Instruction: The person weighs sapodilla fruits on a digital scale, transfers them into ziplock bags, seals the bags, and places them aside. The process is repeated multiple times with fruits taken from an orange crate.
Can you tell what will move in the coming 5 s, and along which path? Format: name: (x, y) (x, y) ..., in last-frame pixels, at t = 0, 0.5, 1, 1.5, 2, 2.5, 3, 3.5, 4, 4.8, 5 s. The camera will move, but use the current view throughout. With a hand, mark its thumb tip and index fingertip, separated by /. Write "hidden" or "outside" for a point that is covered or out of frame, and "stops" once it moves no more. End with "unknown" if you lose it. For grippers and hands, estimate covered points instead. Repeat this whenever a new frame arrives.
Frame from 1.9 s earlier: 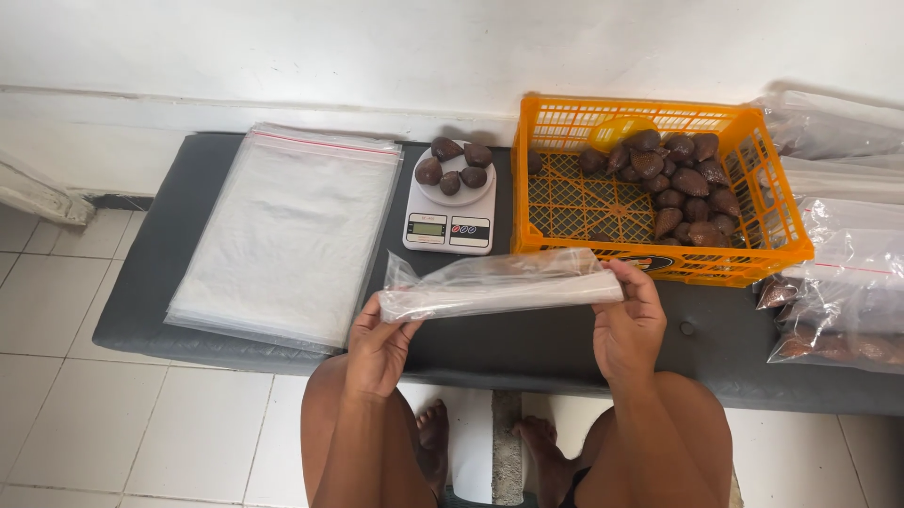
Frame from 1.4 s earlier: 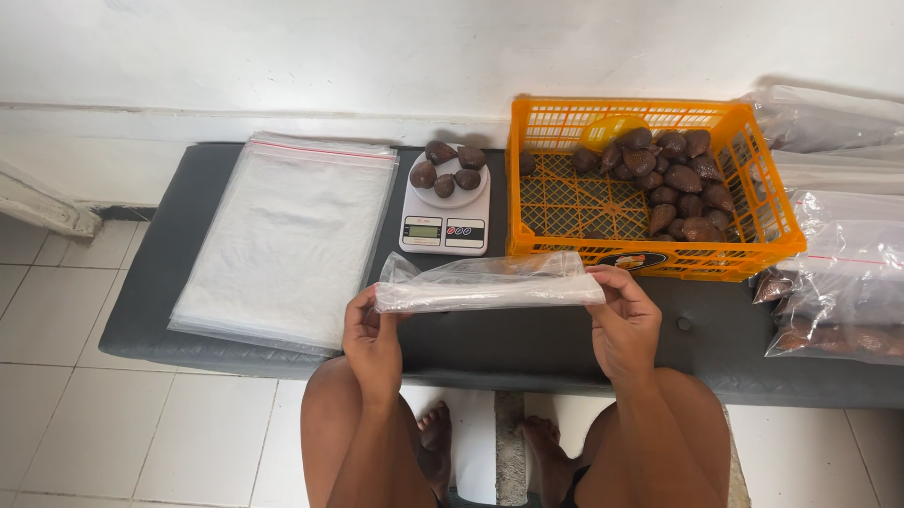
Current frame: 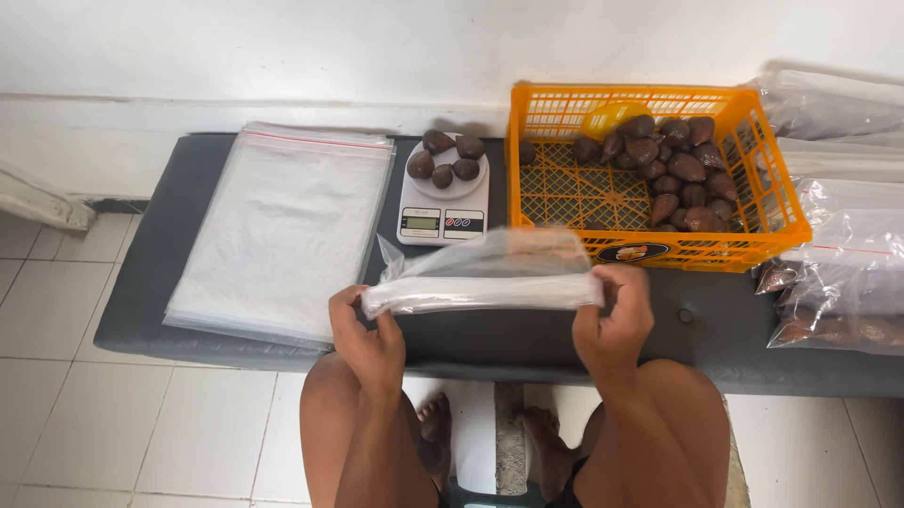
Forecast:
clear ziplock bag with rolled rim: (483, 279) (478, 270) (487, 293) (499, 310) (490, 313) (489, 293) (493, 309) (489, 318) (486, 309) stops
left hand: (378, 300)/(368, 291) (373, 290)/(364, 306) (389, 299)/(375, 290) (494, 333)/(501, 318) (493, 341)/(464, 290) (468, 324)/(483, 262) (468, 313)/(465, 301) (461, 344)/(450, 308) (458, 318)/(466, 305) (425, 268)/(436, 258) (422, 266)/(431, 257)
right hand: (602, 291)/(598, 273) (587, 283)/(592, 280) (590, 296)/(584, 279) (568, 290)/(560, 275) (511, 327)/(511, 316) (498, 330)/(503, 265) (505, 345)/(512, 278) (511, 350)/(517, 291) (499, 338)/(490, 294) (519, 275)/(514, 270) (588, 247)/(583, 247)

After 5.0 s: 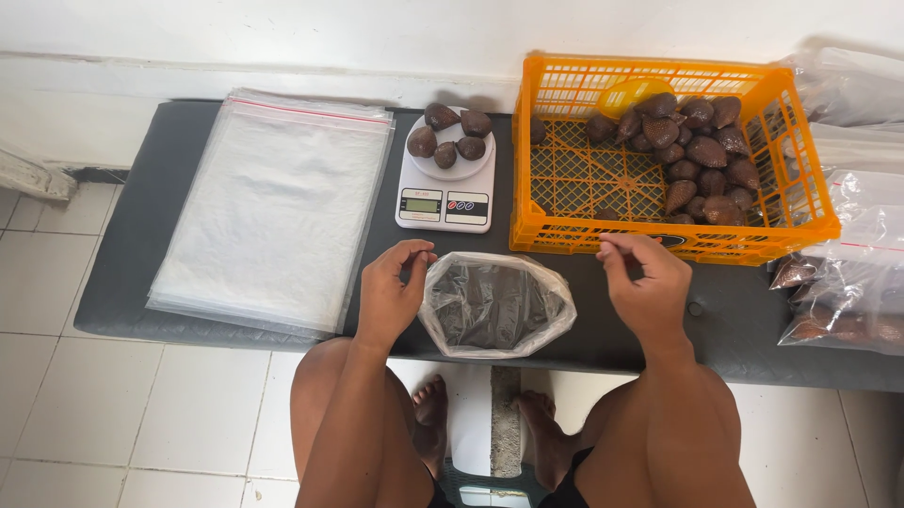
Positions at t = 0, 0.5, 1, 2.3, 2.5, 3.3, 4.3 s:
small brown sapodilla fruit: (445, 155) (445, 155) (445, 155) (442, 153) (447, 153) (452, 305) (446, 295)
left hand: (423, 257)/(433, 248) (438, 267)/(442, 257) (470, 271)/(470, 279) (357, 183)/(369, 202) (355, 182)/(369, 200) (428, 254)/(411, 243) (413, 222)/(407, 218)
right hand: (603, 243)/(598, 243) (559, 274)/(557, 273) (560, 273)/(557, 273) (439, 172)/(442, 127) (443, 170)/(445, 129) (449, 317)/(442, 290) (455, 161)/(467, 130)

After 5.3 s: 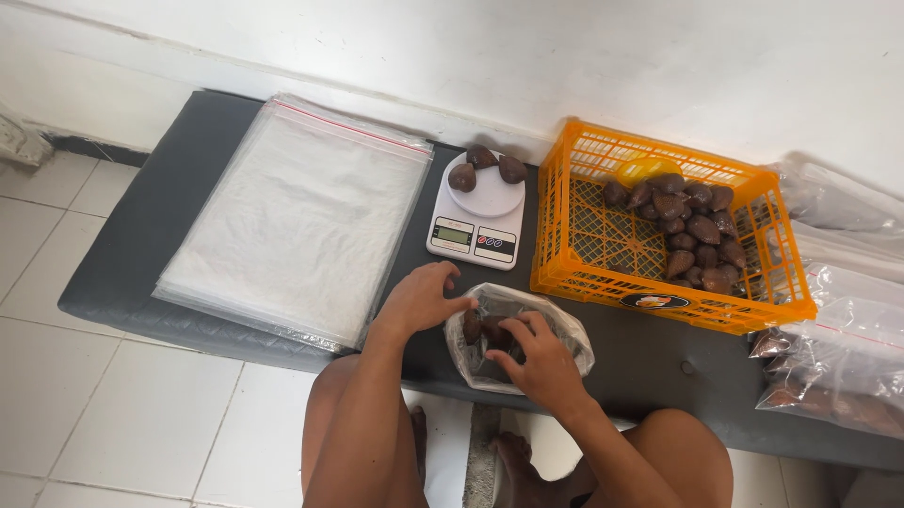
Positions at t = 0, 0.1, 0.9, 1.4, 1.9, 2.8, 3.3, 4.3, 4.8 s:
clear ziplock bag with rolled rim: (518, 336) (518, 336) (518, 336) (518, 336) (518, 336) (518, 336) (507, 336) (483, 316) (477, 321)
brown sapodilla fruit: (513, 169) (513, 169) (509, 162) (493, 163) (529, 295) (577, 307) (558, 296) stops
left hand: (475, 301)/(456, 275) (466, 290)/(450, 269) (455, 244)/(451, 236) (455, 243)/(451, 234) (505, 274)/(514, 263) (493, 258)/(498, 264) (457, 255)/(452, 270) (437, 277)/(429, 272) (421, 221)/(430, 233)
right hand: (491, 349)/(503, 325) (496, 346)/(501, 328) (513, 183)/(525, 159) (498, 183)/(513, 166) (546, 285)/(518, 287) (540, 340)/(538, 317) (564, 314)/(563, 327) (536, 326)/(539, 297) (514, 271)/(521, 257)

